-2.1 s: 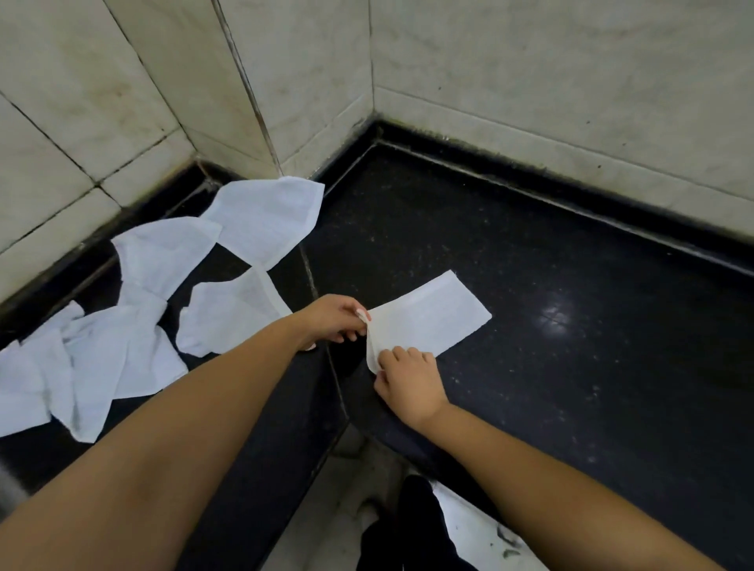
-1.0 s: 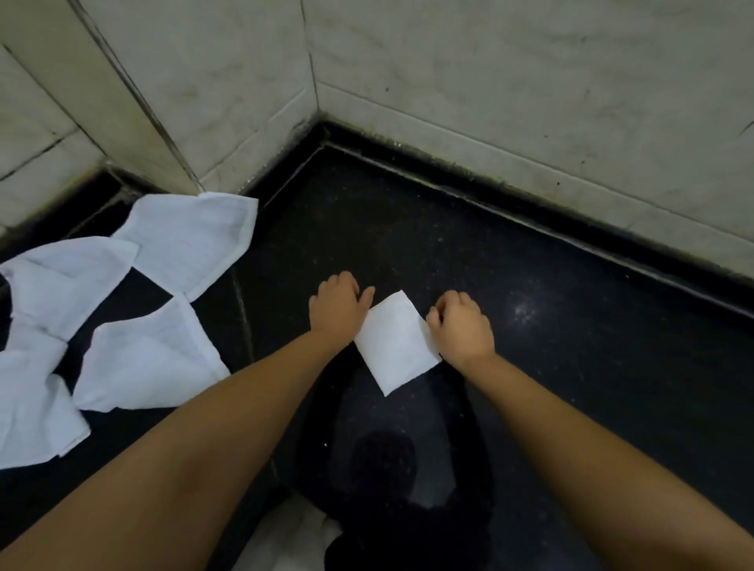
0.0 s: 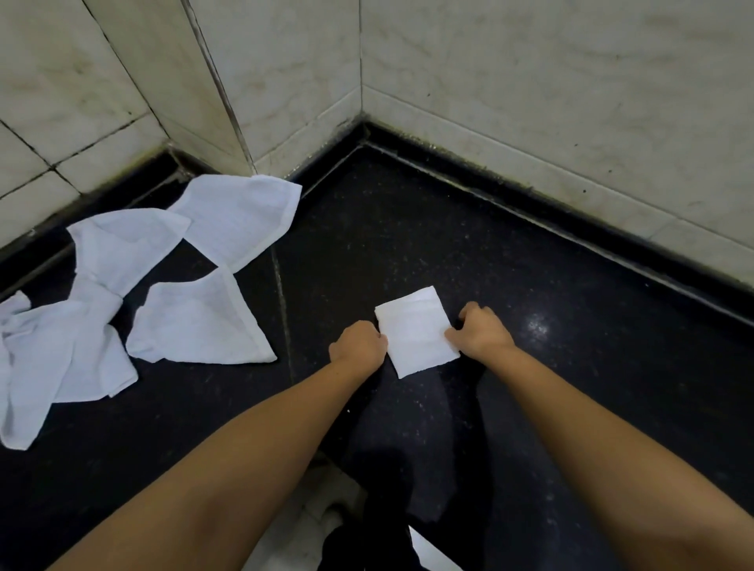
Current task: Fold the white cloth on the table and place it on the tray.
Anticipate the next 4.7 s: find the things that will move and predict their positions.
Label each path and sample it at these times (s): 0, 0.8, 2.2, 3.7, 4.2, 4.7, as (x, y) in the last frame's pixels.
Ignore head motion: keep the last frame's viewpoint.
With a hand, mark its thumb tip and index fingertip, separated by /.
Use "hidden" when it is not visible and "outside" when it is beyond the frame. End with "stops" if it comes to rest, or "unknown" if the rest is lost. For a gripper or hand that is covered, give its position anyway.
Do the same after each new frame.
white cloth: (416, 332) (439, 309) hidden hidden hidden hidden
left hand: (380, 333)/(375, 341) (418, 284)/(435, 286) unknown
right hand: (448, 329)/(460, 323) (463, 285)/(443, 304) unknown

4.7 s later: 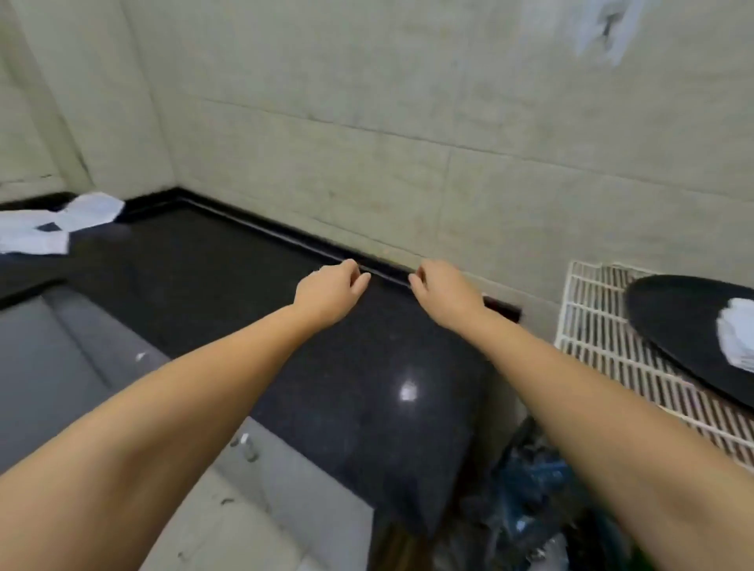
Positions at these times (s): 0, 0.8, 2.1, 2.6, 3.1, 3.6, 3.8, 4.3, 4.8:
white cloth: (35, 243) (35, 243) (35, 243) (19, 236) (74, 202) (79, 241) (85, 251) (95, 257) (87, 256)
left hand: (368, 272)/(353, 284) (42, 380)/(33, 379) (22, 251)/(24, 251) (50, 228)/(54, 229) (42, 184)/(34, 191) (45, 235)/(48, 244) (46, 251)/(46, 254) (54, 245)/(50, 248) (59, 244)/(59, 242)
right hand: (412, 273)/(421, 282) (92, 363)/(98, 347) (47, 252)/(63, 251) (55, 217)/(55, 218) (102, 174)/(99, 175) (111, 229)/(108, 228) (116, 242)/(112, 242) (125, 236)/(126, 240) (102, 232)/(105, 231)

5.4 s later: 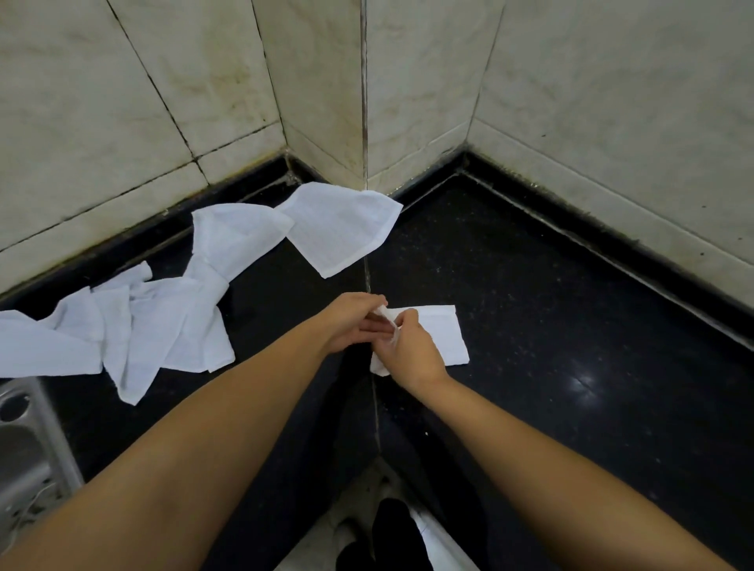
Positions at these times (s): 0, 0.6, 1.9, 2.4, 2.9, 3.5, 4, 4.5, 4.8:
white cloth: (426, 333) (430, 335) (434, 335) (431, 335) (474, 355) outside hidden hidden hidden
left hand: (387, 301)/(391, 308) (404, 329)/(394, 303) (411, 337)/(389, 302) (404, 329)/(400, 331) (452, 338)/(462, 331) outside unknown
right hand: (378, 333)/(394, 330) (459, 332)/(459, 328) (463, 322)/(472, 297) (454, 333)/(459, 332) (492, 354)/(483, 350) outside unknown

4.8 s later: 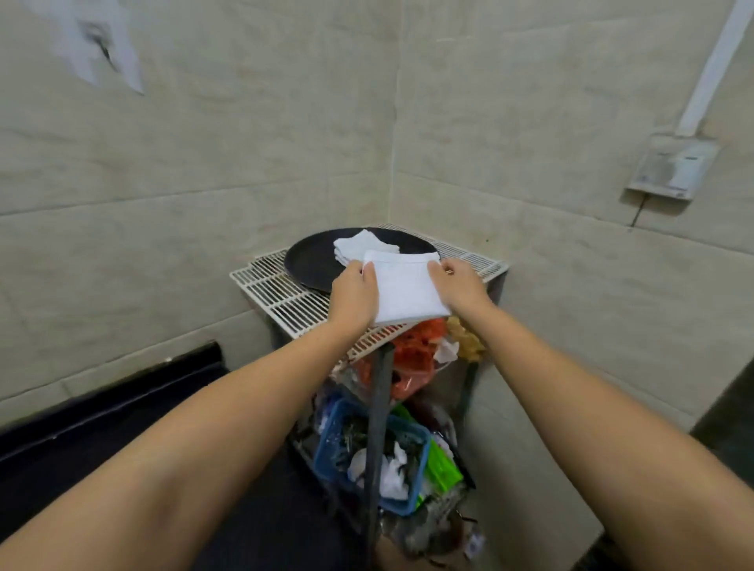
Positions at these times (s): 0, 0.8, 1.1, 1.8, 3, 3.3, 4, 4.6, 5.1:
white cloth: (405, 287) (374, 231) (371, 237) (386, 235) hidden hidden hidden hidden hidden
left hand: (365, 261)/(371, 279) (333, 237)/(343, 246) (331, 246)/(332, 258) (244, 278)/(243, 294) unknown
right hand: (432, 260)/(442, 279) (370, 228)/(384, 230) (367, 233)/(377, 234) (280, 249)/(277, 256) unknown

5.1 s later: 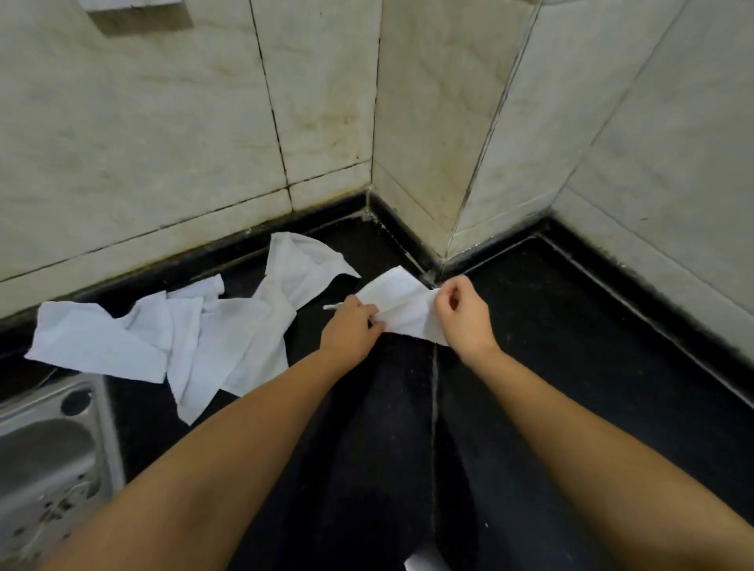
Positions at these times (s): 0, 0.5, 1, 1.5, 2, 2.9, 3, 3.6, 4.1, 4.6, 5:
white cloth: (401, 306) (434, 391) (442, 392) (436, 382) (434, 395) (449, 393) (455, 392) (461, 390) (455, 389) (459, 365) (522, 459)
left hand: (381, 320)/(373, 326) (372, 410)/(368, 411) (382, 356)/(371, 367) (376, 349)/(375, 344) (375, 397)/(369, 388) (450, 348)/(452, 353) (461, 345)/(463, 350) (452, 334)/(443, 333) (430, 380)/(420, 379) (440, 341)/(445, 343) (508, 424)/(519, 424)
right hand: (441, 291)/(441, 299) (524, 423)/(516, 427) (528, 376)/(520, 380) (504, 352)/(501, 355) (387, 431)/(385, 418) (491, 395)/(485, 406) (501, 394)/(495, 404) (504, 377)/(506, 368) (475, 377)/(485, 371) (475, 367)/(475, 369) (569, 457)/(544, 451)

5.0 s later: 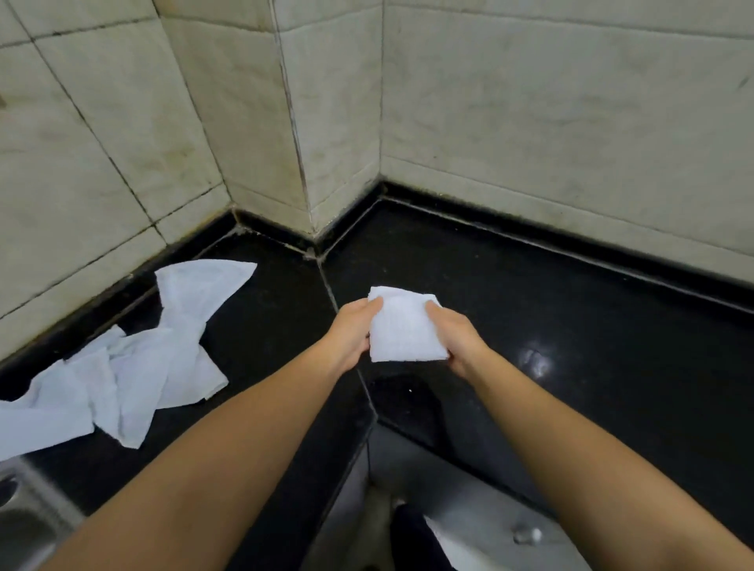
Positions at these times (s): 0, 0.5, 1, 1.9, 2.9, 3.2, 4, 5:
white cloth: (404, 325) outside hidden hidden hidden hidden hidden hidden
left hand: (381, 302)/(391, 302) (740, 449)/(733, 477) unknown
right hand: (425, 304)/(414, 311) outside unknown

